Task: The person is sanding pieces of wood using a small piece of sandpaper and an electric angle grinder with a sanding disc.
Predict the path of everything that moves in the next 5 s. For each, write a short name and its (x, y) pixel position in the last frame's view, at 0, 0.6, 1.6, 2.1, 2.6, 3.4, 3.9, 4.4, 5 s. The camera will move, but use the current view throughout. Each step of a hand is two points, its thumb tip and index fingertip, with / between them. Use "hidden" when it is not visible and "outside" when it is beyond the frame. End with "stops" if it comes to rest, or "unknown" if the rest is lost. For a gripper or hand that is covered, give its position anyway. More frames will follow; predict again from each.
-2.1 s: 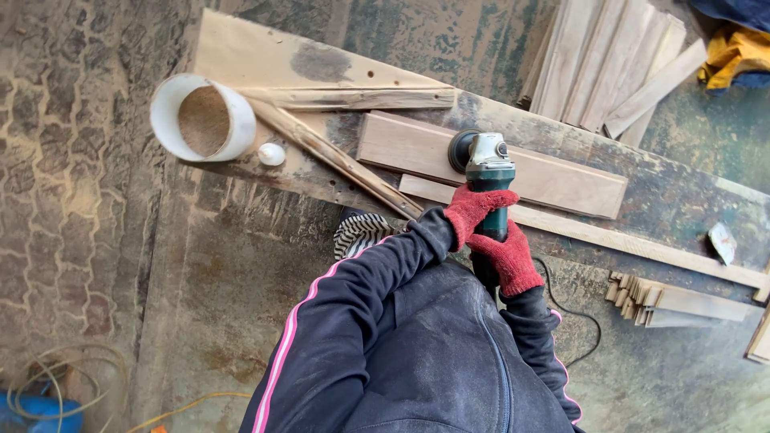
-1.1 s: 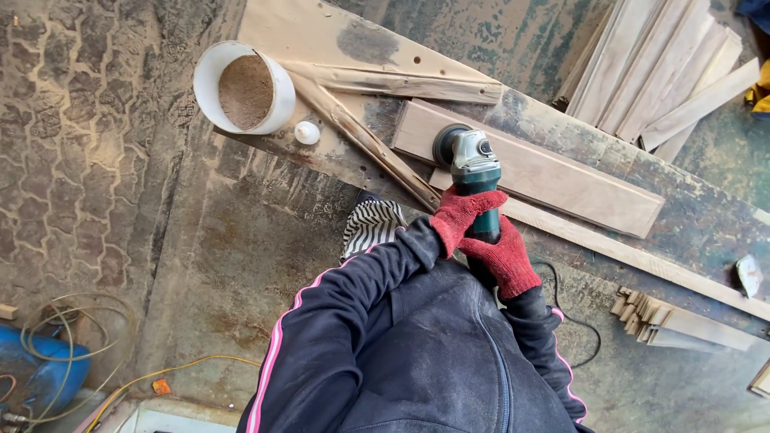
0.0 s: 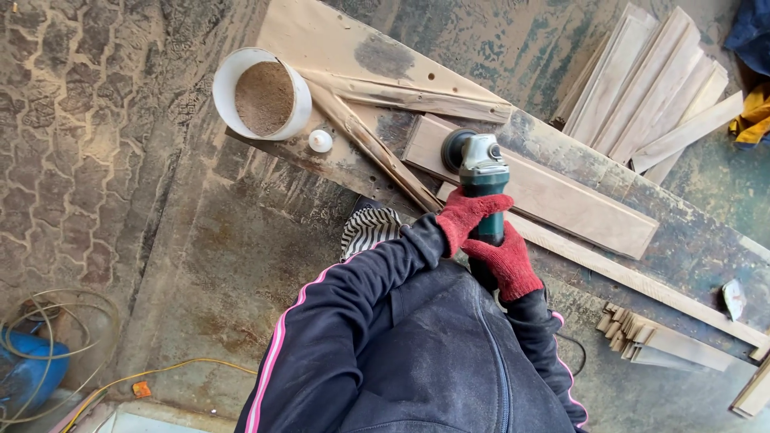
teal angle grinder with sanding disc: (484, 185) (470, 178) (506, 196) (462, 186) (514, 206) (471, 199) (491, 205) (459, 191) (475, 191)
left hand: (508, 200)/(491, 191) (504, 193)/(482, 191) (531, 214)/(513, 201) (499, 204)/(476, 198) (535, 226)/(517, 210) (497, 218)/(487, 206) (515, 225)/(498, 211) (488, 207)/(468, 197) (498, 205)/(484, 196)
right hand: (450, 246)/(475, 235) (443, 235)/(468, 222) (468, 242)/(490, 238) (433, 245)/(459, 232) (470, 254)/(492, 251) (436, 253)/(460, 241) (450, 253)/(474, 248) (432, 250)/(455, 236) (441, 248)/(465, 237)

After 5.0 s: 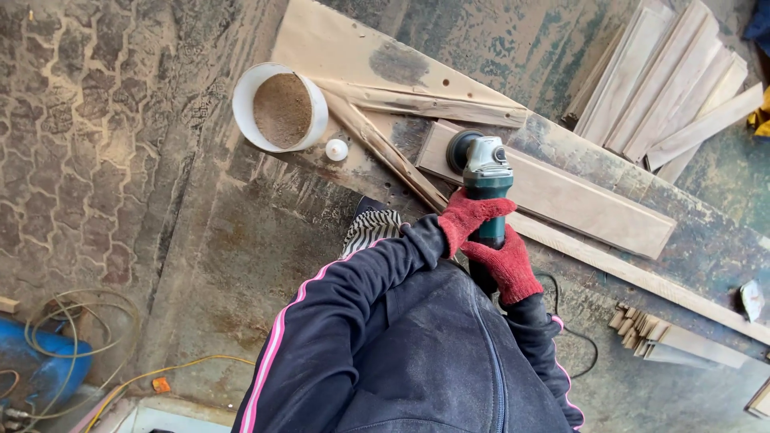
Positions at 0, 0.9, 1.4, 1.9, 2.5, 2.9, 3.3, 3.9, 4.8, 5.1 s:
teal angle grinder with sanding disc: (487, 189) (497, 200) (470, 194) (455, 193) (523, 208) (473, 183) (474, 178) (531, 203) (502, 190) (529, 202)
left hand: (512, 203)/(497, 194) (523, 216)/(505, 204) (505, 215)/(488, 209) (486, 201)/(465, 208) (542, 226)/(527, 211) (498, 198)/(483, 188) (500, 195)/(483, 183) (549, 222)/(534, 208) (524, 205)/(510, 194) (549, 222)/(533, 207)
right hand: (453, 248)/(478, 236) (463, 253)/(486, 243) (444, 255)/(469, 239) (439, 254)/(464, 236) (478, 255)/(501, 251) (443, 242)/(468, 230) (441, 237)/(470, 226) (481, 249)/(504, 247) (463, 242)/(488, 237) (477, 246)/(501, 248)

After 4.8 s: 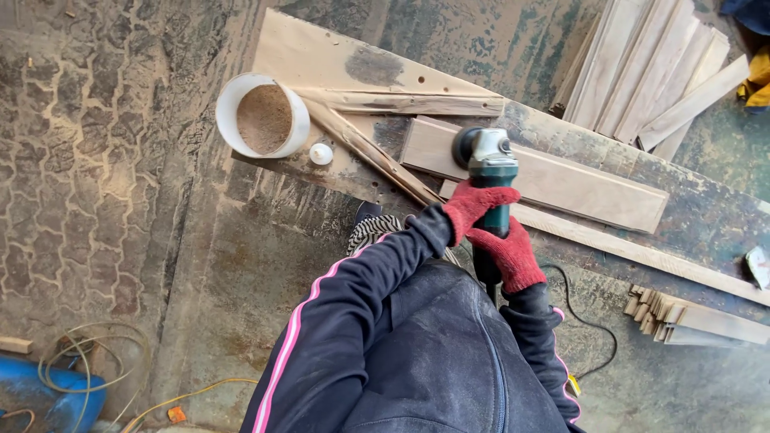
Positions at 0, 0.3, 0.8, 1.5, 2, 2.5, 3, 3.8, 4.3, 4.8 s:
teal angle grinder with sanding disc: (491, 182) (518, 191) (442, 171) (529, 207) (493, 192) (474, 200) (506, 214) (470, 192) (457, 193) (489, 204)
left hand: (514, 194)/(500, 185) (540, 208)/(524, 196) (466, 182)/(455, 175) (548, 223)/(534, 209) (519, 208)/(504, 195) (501, 216)/(487, 203) (527, 233)/(513, 218) (487, 221)/(483, 194) (478, 212)/(471, 200) (509, 224)/(495, 207)
right hand: (457, 235)/(482, 229) (471, 238)/(495, 239) (420, 231)/(445, 217) (483, 248)/(504, 247) (464, 248)/(486, 238) (447, 259)/(471, 243) (471, 268)/(493, 258) (463, 251)/(473, 239) (449, 253)/(465, 239) (457, 266)/(481, 251)

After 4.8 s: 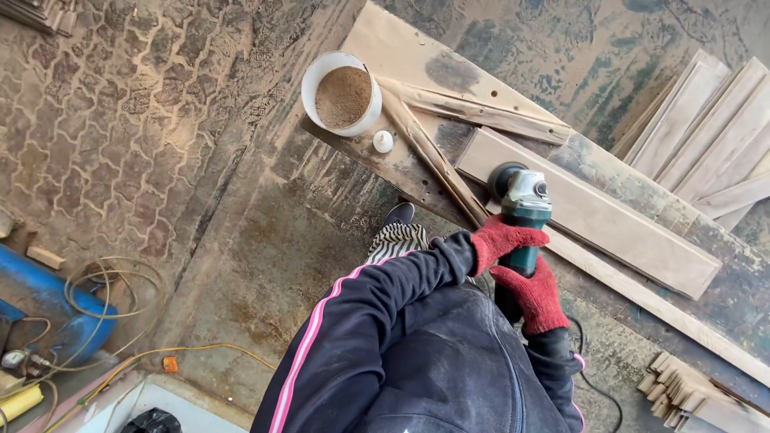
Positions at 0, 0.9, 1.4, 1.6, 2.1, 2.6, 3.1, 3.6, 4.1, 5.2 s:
teal angle grinder with sanding disc: (525, 218) (498, 186) (498, 187) (508, 192) (500, 170) (514, 202) (456, 176) (587, 232) (594, 232) (585, 230)
left hand: (542, 240)/(529, 225) (527, 204)/(511, 196) (526, 205)/(511, 199) (530, 210)/(517, 202) (522, 186)/(509, 181) (525, 221)/(518, 211) (477, 192)/(470, 188) (601, 250)/(590, 237) (613, 252)/(596, 241) (602, 247)/(586, 236)
right hand: (481, 270)/(507, 264) (466, 238)/(493, 233) (467, 240)/(494, 236) (471, 240)/(499, 237) (462, 219)/(491, 221) (462, 232)/(485, 241) (424, 217)/(452, 216) (540, 263)/(557, 267) (559, 271)/(573, 272) (542, 263)/(557, 265)

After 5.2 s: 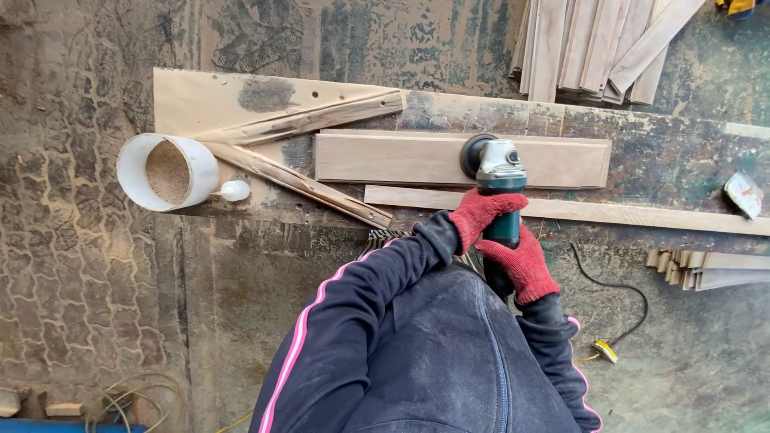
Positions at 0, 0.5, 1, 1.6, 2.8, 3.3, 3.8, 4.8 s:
teal angle grinder with sanding disc: (500, 189) (455, 179) (509, 185) (399, 184) (494, 188) (416, 185) (531, 194) (474, 190)
left hand: (520, 202)/(508, 190) (485, 184)/(472, 179) (531, 198)/(518, 186) (426, 184)/(412, 183) (516, 203)/(505, 191) (445, 191)/(436, 186) (550, 209)/(537, 198) (503, 207)/(486, 194)
right hand: (472, 244)/(494, 233) (443, 240)/(469, 224) (480, 242)/(502, 236) (400, 248)/(427, 222) (470, 248)/(492, 237) (413, 246)/(439, 222) (497, 245)/(519, 238) (460, 252)/(480, 233)

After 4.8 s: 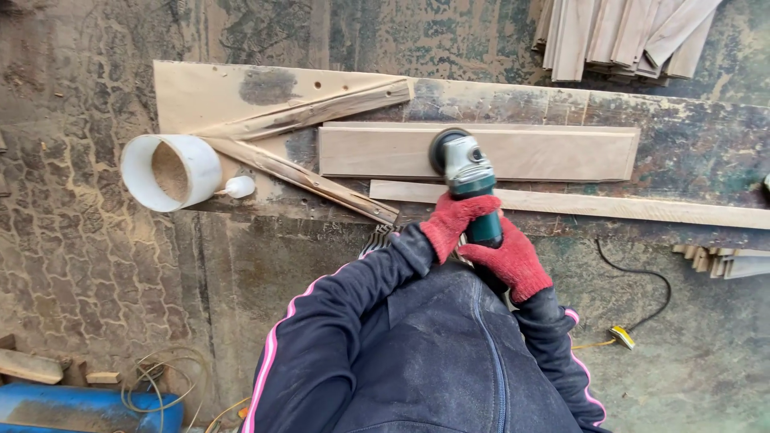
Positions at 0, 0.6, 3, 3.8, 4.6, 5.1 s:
teal angle grinder with sanding disc: (472, 186) (469, 186) (723, 424) (717, 363) (730, 367) (613, 260)
light wooden plank: hidden hidden (509, 108) (488, 173) (482, 182) (456, 179)
left hand: (501, 205)/(486, 190) (495, 202)/(481, 188) (468, 110)/(444, 140) (466, 186)/(448, 201) (496, 189)/(497, 154) (651, 311)/(635, 278)
right hand: (453, 251)/(479, 230) (452, 251)/(476, 228) outside/(689, 400) (660, 389)/(663, 345) (683, 397)/(682, 353) (558, 316)/(573, 301)

